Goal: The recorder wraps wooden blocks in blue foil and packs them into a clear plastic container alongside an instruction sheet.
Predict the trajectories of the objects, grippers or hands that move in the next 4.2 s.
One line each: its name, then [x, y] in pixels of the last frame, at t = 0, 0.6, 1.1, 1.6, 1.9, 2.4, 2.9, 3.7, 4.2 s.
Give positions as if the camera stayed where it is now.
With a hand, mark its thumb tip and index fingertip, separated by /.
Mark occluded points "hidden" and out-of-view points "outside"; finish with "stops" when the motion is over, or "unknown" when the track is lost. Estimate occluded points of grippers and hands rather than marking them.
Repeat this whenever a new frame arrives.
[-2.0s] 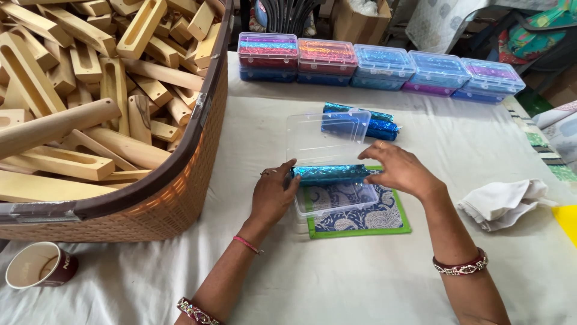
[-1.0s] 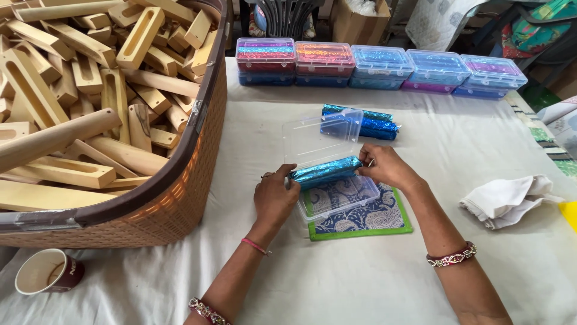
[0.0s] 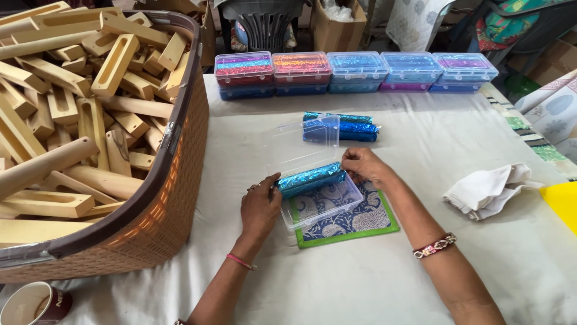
dark blue foil-wrapped block: [341, 133] [339, 134] [337, 133] [343, 135] [388, 168] [328, 199] [311, 196] [316, 192] [312, 190]
left hand: [276, 190]/[279, 174] [287, 190]/[279, 176] [282, 188]/[279, 174] [281, 187]/[278, 173] [280, 187]/[277, 172] [274, 183]/[277, 171] [292, 196]/[277, 174] stops
right hand: [339, 166]/[341, 165] [352, 143]/[351, 125] [348, 144]/[348, 126] [355, 146]/[360, 131] [399, 177]/[396, 163] [343, 207]/[331, 184] [326, 203]/[317, 181] [353, 192]/[354, 184] [352, 189]/[350, 185]

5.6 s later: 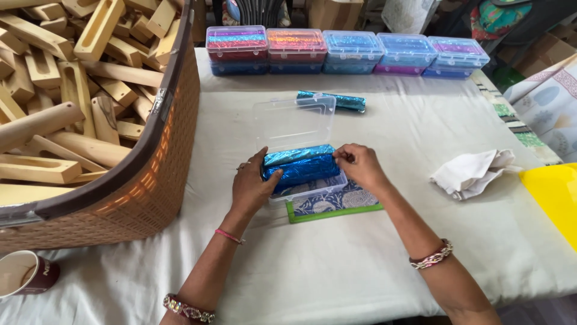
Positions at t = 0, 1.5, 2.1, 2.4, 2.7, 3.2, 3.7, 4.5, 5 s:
dark blue foil-wrapped block: [303, 170] [300, 169] [302, 167] [304, 167] [305, 166] [304, 166] [304, 165] [295, 165] [291, 161]
teal foil-wrapped block: [332, 100] [332, 100] [332, 100] [332, 100] [333, 100] [331, 98] [343, 106] [346, 170] [294, 176]
left hand: [281, 172]/[264, 148] [262, 173]/[260, 147] [277, 174]/[261, 145] [278, 175]/[262, 146] [280, 175]/[264, 145] [280, 174]/[264, 145] [279, 173]/[264, 144] [268, 160]/[261, 142] [269, 158]/[260, 143]
right hand: [337, 159]/[336, 156] [331, 173]/[329, 161] [341, 155]/[340, 148] [354, 124]/[356, 115] [338, 118]/[341, 95] [339, 110]/[339, 95] [350, 116]/[355, 107] [367, 181]/[369, 161] [312, 183]/[307, 164]

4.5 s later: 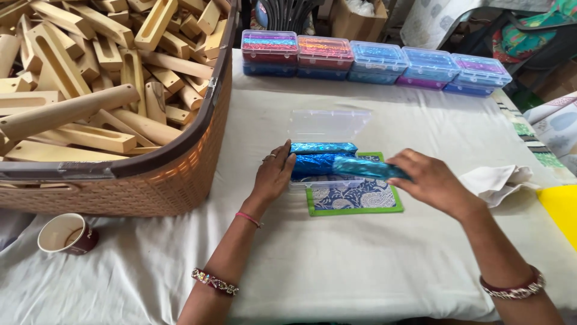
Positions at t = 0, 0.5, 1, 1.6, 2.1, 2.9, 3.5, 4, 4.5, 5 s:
teal foil-wrapped block: [371, 169] [320, 172] [330, 171] stops
left hand: [294, 157]/[288, 141] [295, 155]/[286, 142] [309, 171]/[287, 143] [310, 174]/[292, 148] [310, 179]/[293, 149] [308, 177]/[291, 150] [285, 144]/[281, 145] [300, 165]/[286, 148] [300, 168]/[285, 149] [300, 168]/[297, 150]
right hand: [389, 182]/[391, 164] [335, 181]/[331, 164] [376, 164]/[376, 155] [359, 173]/[365, 173] [359, 180]/[364, 178] [363, 176]/[363, 176] [368, 161]/[366, 145] [354, 170]/[359, 152] [352, 172]/[358, 151] [350, 176]/[353, 165]

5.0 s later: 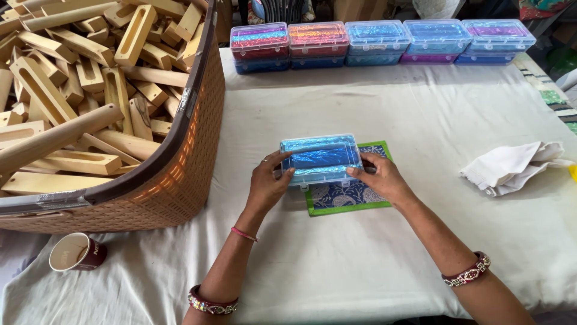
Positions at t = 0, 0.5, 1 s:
clear plastic container with hinged lid: [321, 161] [329, 154] [335, 151]
light blue foil-wrapped block: [318, 144] [325, 139] [332, 136]
dark blue foil-wrapped block: [320, 159] [329, 153] [335, 149]
teal foil-wrapped block: [323, 172] [332, 166] [338, 162]
left hand: [294, 169]/[290, 151] [301, 167]/[291, 148] [313, 168]/[289, 150]
right hand: [348, 173]/[353, 160] [361, 158]/[362, 146] [368, 154]/[370, 145]

